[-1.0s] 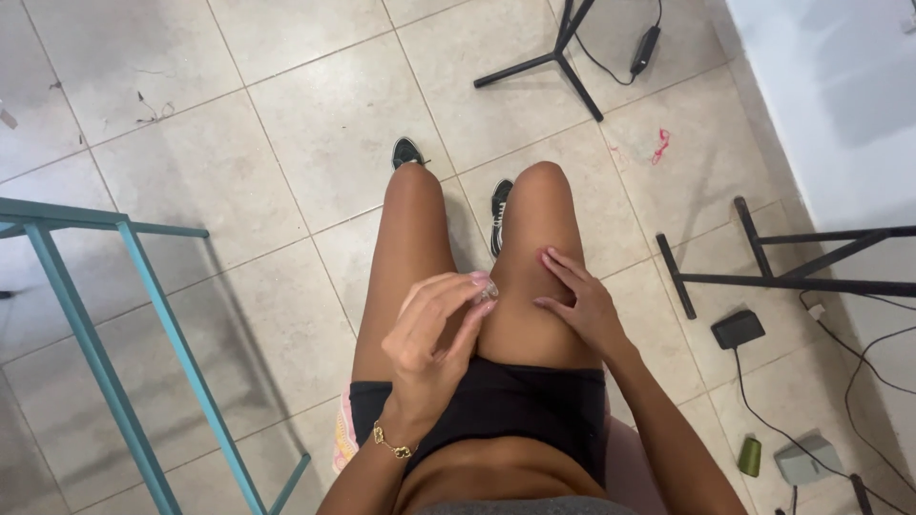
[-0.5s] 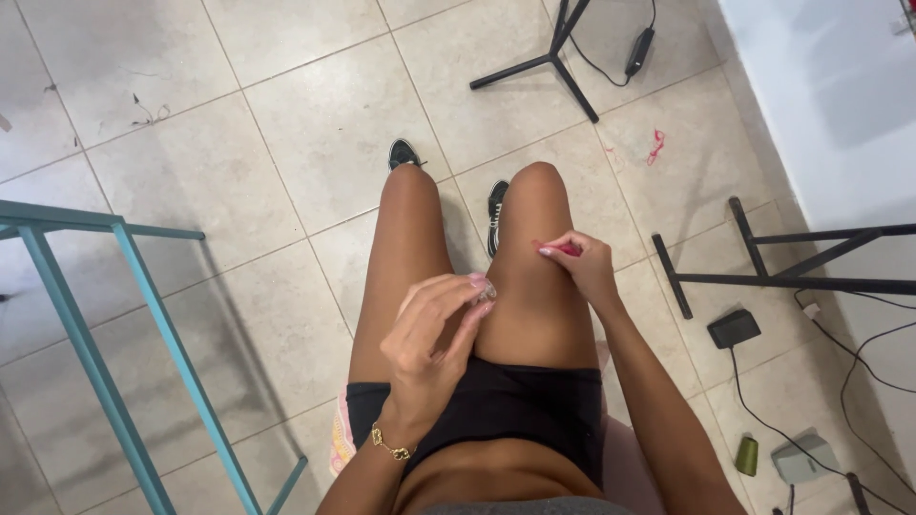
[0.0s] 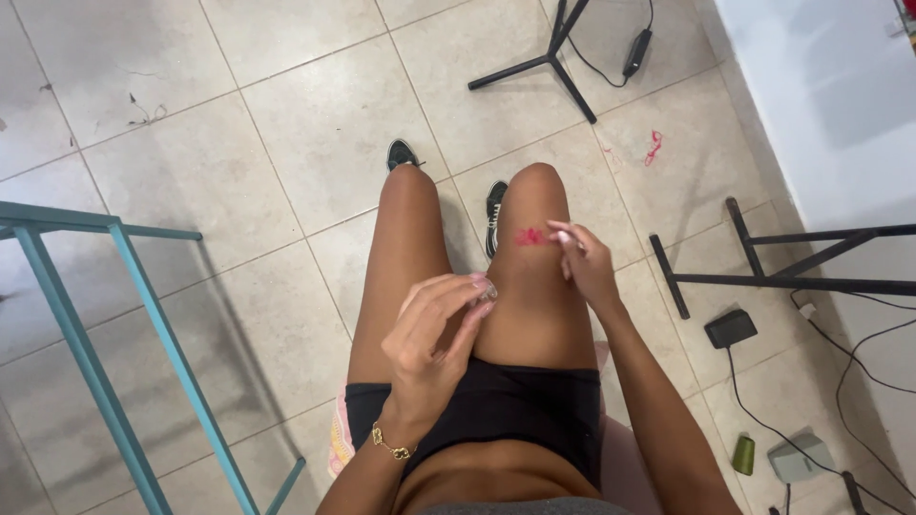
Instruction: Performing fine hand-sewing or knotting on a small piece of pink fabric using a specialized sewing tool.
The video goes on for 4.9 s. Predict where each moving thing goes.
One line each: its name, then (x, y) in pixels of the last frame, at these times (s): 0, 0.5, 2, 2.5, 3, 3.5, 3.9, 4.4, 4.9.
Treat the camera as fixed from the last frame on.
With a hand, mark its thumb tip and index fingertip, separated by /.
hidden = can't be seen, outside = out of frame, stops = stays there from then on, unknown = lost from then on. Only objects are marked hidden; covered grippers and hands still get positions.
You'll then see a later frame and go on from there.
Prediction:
small metal bobbin case: (488, 292) (492, 294) (456, 258) (501, 206) (510, 232) (461, 313) (344, 448) outside (284, 429)
small clump of pink thread: (531, 236) (528, 235) (685, 211) (661, 118) (661, 118) hidden hidden hidden hidden
small white and pink seam ripper: (570, 240) hidden hidden hidden (632, 218) (429, 293) (118, 407) outside outside
left hand: (487, 300)/(483, 288) (490, 302)/(486, 290) (449, 273)/(459, 253) (498, 221)/(497, 197) (503, 238)/(501, 222) (463, 323)/(449, 301) outside/(276, 496) outside (295, 426)/(294, 412)
right hand: (560, 236)/(550, 222) (510, 257)/(532, 224) (700, 196)/(683, 202) (791, 116)/(776, 117) (633, 215)/(624, 207) (464, 238)/(450, 217) (286, 354)/(266, 340) outside (334, 258)/(334, 231)

